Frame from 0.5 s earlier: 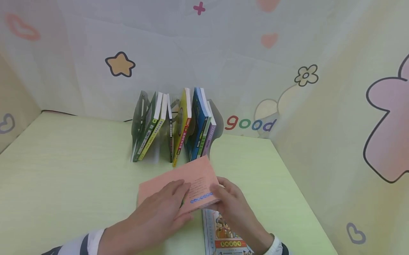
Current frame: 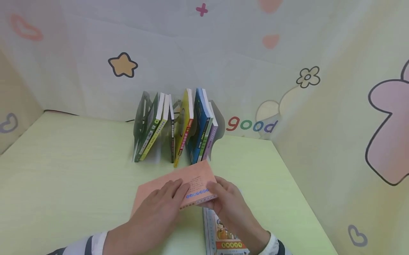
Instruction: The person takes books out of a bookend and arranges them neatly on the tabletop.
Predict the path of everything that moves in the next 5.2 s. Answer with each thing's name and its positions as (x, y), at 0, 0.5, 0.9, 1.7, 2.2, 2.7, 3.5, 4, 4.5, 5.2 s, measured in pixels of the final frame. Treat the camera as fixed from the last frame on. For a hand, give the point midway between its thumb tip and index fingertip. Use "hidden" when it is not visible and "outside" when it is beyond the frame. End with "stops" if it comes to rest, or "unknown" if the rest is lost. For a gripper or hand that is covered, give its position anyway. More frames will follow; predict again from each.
pink book with illustrated cover: (174, 191) (171, 188) (168, 184) (169, 178) (156, 187) (155, 196) (157, 207) (178, 212) (179, 220) (173, 221)
left hand: (190, 195) (185, 189) (180, 181) (173, 169) (163, 168) (156, 171) (156, 185) (172, 192) (173, 202) (165, 203)
right hand: (208, 173) (206, 169) (210, 160) (228, 143) (234, 123) (227, 115) (223, 119) stops

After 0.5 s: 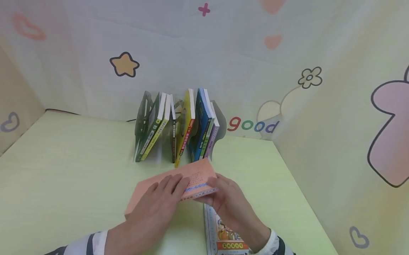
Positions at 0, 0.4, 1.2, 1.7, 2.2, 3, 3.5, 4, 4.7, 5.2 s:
pink book with illustrated cover: (172, 188) (170, 184) (171, 178) (157, 187) (157, 196) (158, 207) (179, 212) (181, 221) (174, 221) (172, 223)
left hand: (186, 189) (181, 181) (174, 169) (164, 168) (157, 171) (157, 185) (173, 192) (174, 202) (166, 203) (163, 206)
right hand: (207, 170) (211, 160) (229, 143) (236, 123) (228, 115) (224, 119) stops

